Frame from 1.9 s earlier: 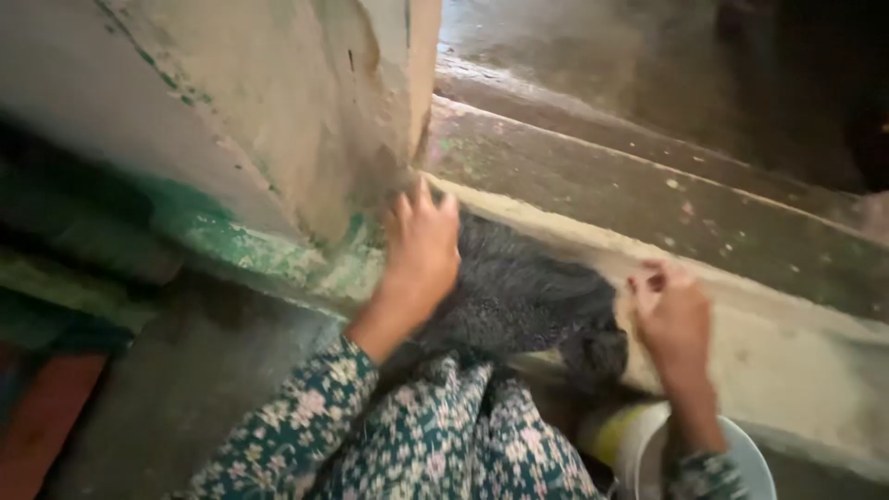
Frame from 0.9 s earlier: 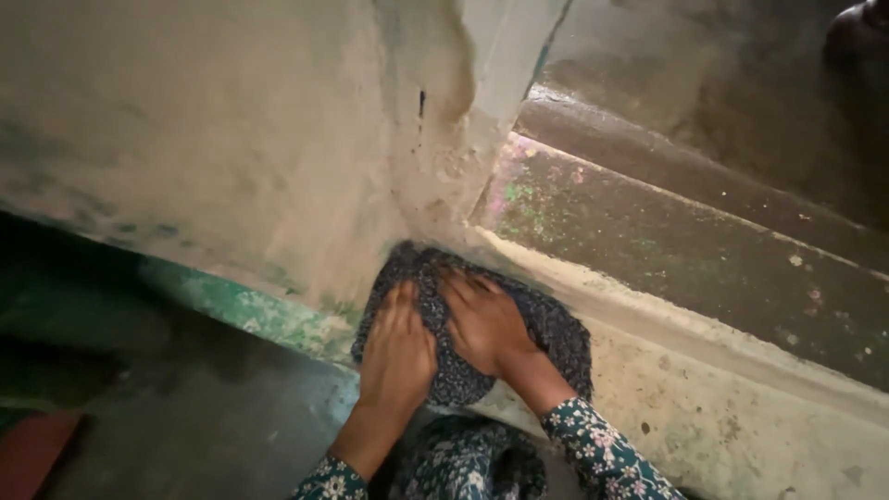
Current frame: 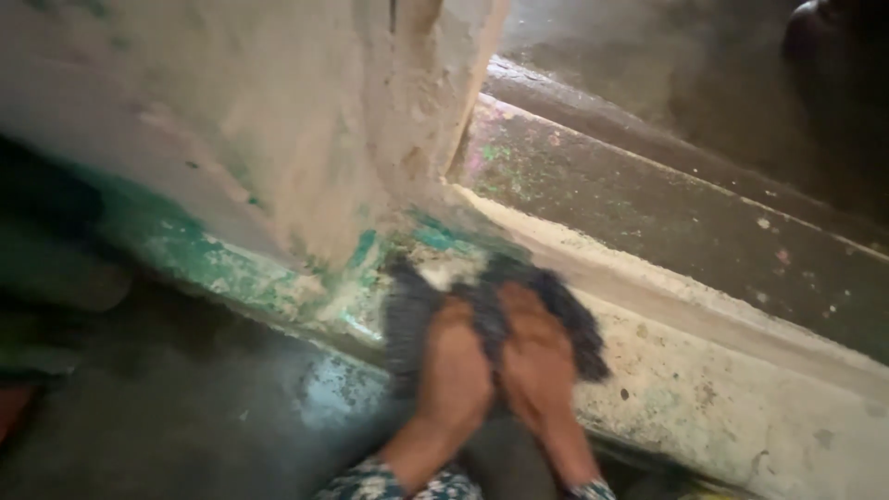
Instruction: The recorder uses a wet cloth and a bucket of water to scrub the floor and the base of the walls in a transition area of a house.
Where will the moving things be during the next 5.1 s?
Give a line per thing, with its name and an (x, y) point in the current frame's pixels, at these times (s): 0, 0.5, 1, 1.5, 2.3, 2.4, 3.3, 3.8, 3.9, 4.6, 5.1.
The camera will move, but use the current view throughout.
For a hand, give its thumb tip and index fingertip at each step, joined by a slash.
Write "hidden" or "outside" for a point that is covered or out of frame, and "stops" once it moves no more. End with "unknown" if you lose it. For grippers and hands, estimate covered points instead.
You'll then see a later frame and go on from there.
dark grey speckled cloth: (492, 322) (581, 359) (474, 312) (604, 375) (513, 255) (502, 237) (598, 275) (597, 261) (665, 284) outside (847, 327)
left hand: (475, 343)/(476, 316) (546, 351)/(542, 305) (437, 309)/(418, 271) (584, 351)/(588, 312) (462, 249)/(436, 215) (468, 249)/(452, 208) (543, 274)/(539, 257) (605, 287)/(644, 247) (676, 308)/(722, 280) outside (846, 360)/(883, 326)
right hand: (514, 336)/(506, 295) (571, 352)/(599, 325) (444, 296)/(451, 257) (606, 370)/(626, 353) (466, 236)/(497, 209) (478, 237)/(489, 205) (534, 259)/(569, 257) (653, 287)/(651, 272) (737, 317)/(730, 297) outside outside/(862, 324)

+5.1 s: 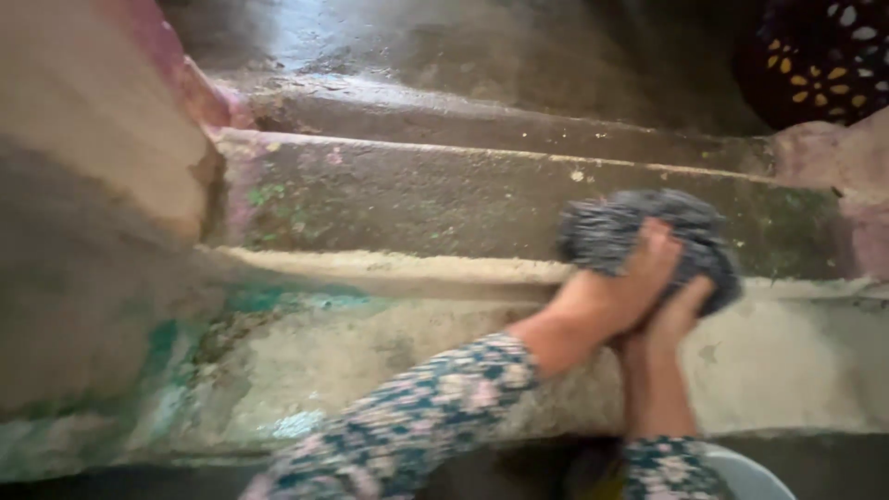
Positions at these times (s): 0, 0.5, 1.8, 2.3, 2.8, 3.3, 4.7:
dark grey speckled cloth: (650, 247) (346, 243) (384, 311) (382, 324) (561, 340) (359, 360) (322, 388)
left hand: (650, 279)/(668, 239) (344, 270)/(347, 220) (368, 359)/(353, 328) (368, 351)/(351, 342) (577, 351)/(563, 343) (297, 383)/(287, 375) (327, 396)/(321, 352)
right hand: (713, 283)/(667, 238) (391, 260)/(390, 265) (384, 329)/(390, 313) (377, 347)/(394, 353) (599, 339)/(605, 336) (332, 370)/(343, 349) (367, 361)/(374, 314)

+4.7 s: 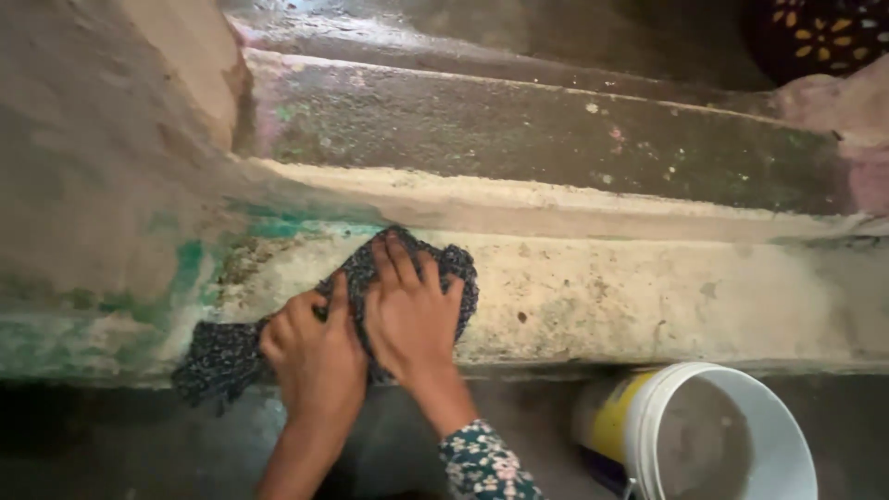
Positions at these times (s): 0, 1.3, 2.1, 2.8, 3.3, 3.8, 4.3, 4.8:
dark grey speckled cloth: (340, 312) (355, 234) (449, 240) (443, 247) (315, 229) (240, 220) (262, 211) (341, 258)
left hand: (346, 318)/(339, 278) (335, 271)/(322, 222) (404, 290)/(422, 248) (388, 288)/(400, 244) (246, 282)/(214, 258) (238, 310)/(196, 274) (230, 308)/(189, 271) (323, 333)/(305, 302)
right hand: (382, 289)/(387, 245) (397, 244)/(447, 236) (533, 222)/(562, 218) (521, 219)/(551, 216) (251, 248)/(256, 194) (191, 244)/(134, 214) (226, 267)/(221, 237) (348, 273)/(348, 276)

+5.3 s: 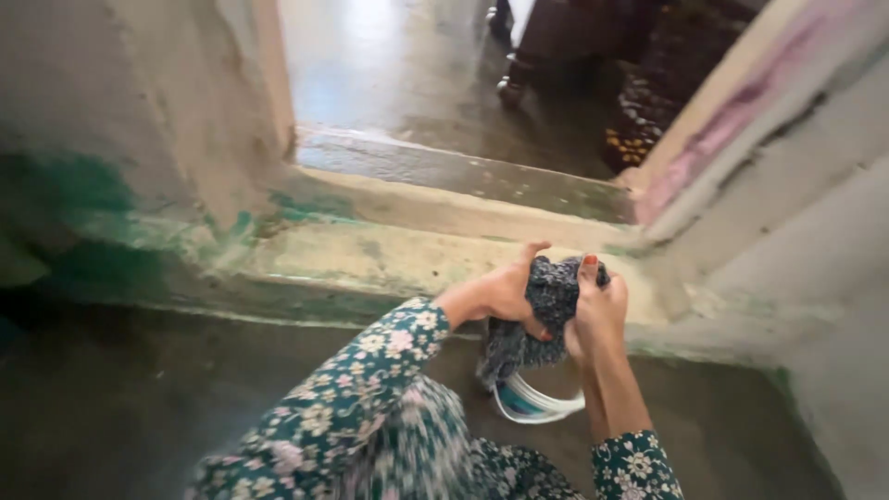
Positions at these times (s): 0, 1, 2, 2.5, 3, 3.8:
dark grey speckled cloth: (535, 312) (535, 377) (538, 340) (569, 304) (541, 319) (530, 311)
left hand: (552, 333)/(533, 238) (537, 347)/(546, 336) (523, 307)/(544, 323) (532, 299)/(550, 303) (526, 295)/(553, 294) (510, 284)/(522, 291)
right hand: (590, 255)/(577, 265) (553, 355)/(556, 357) (540, 339)/(538, 327) (591, 274)/(595, 278) (580, 287)/(560, 287) (544, 290)/(560, 295)

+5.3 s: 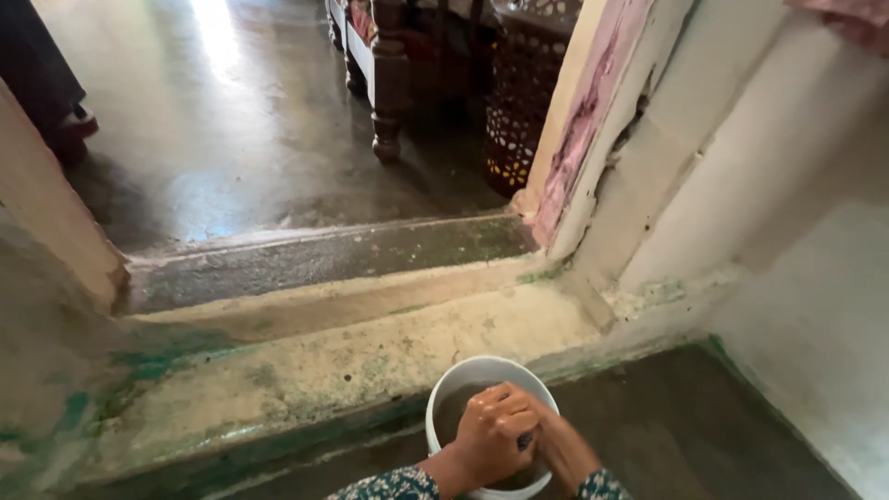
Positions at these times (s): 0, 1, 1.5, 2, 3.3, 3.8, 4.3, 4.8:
dark grey speckled cloth: (522, 439) (530, 449) (516, 398) (444, 323) (441, 331) (556, 307) (545, 330) (498, 332)
left hand: (529, 432)/(528, 423) (556, 490)/(548, 482) (489, 350)/(504, 371) (416, 302)/(395, 290) (462, 377)/(418, 335) (549, 336)/(540, 320) (529, 371)/(513, 346) (485, 376)/(469, 355)
right hand: (520, 398)/(502, 396) (503, 424)/(509, 428) (553, 369)/(557, 366) (502, 282)/(523, 277) (450, 361)/(449, 333) (560, 336)/(571, 316) (543, 360)/(551, 336) (511, 333)/(505, 310)

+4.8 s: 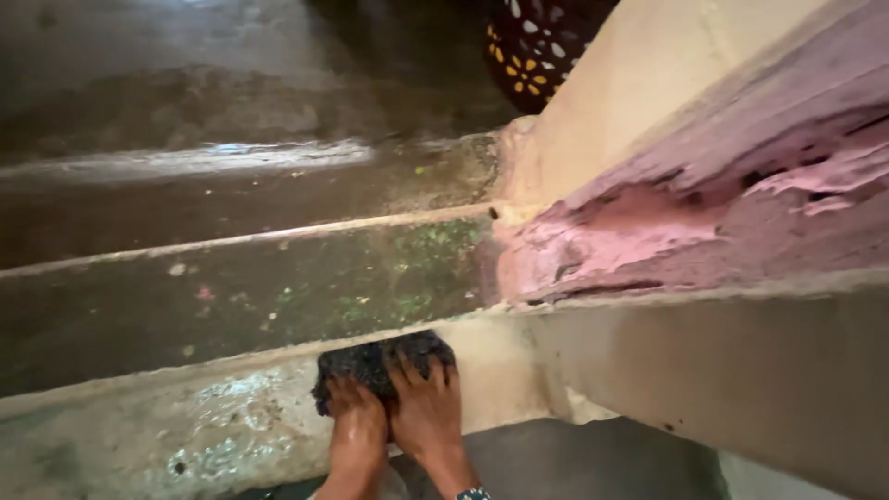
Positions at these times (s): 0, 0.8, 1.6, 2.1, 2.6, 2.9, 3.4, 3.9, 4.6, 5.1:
dark grey speckled cloth: (385, 368) (473, 347) (211, 439) (232, 417) (158, 444) (180, 432) (349, 392) (208, 427) (200, 425) (189, 446)
left hand: (367, 408)/(351, 379) (447, 376)/(444, 340) (141, 468)/(129, 431) (232, 452)/(225, 439) outside/(93, 471) (170, 477)/(163, 459) (322, 410)/(314, 383) (166, 469)/(145, 438) (173, 454)/(136, 438) (144, 468)/(117, 444)
right hand: (393, 400)/(393, 359) (471, 380)/(483, 345) (175, 467)/(192, 420) (234, 461)/(252, 412) (119, 491)/(152, 439) (187, 470)/(202, 425) (330, 414)/(346, 377) (164, 468)/(186, 414) (150, 470)/(169, 415) (180, 440)/(242, 390)

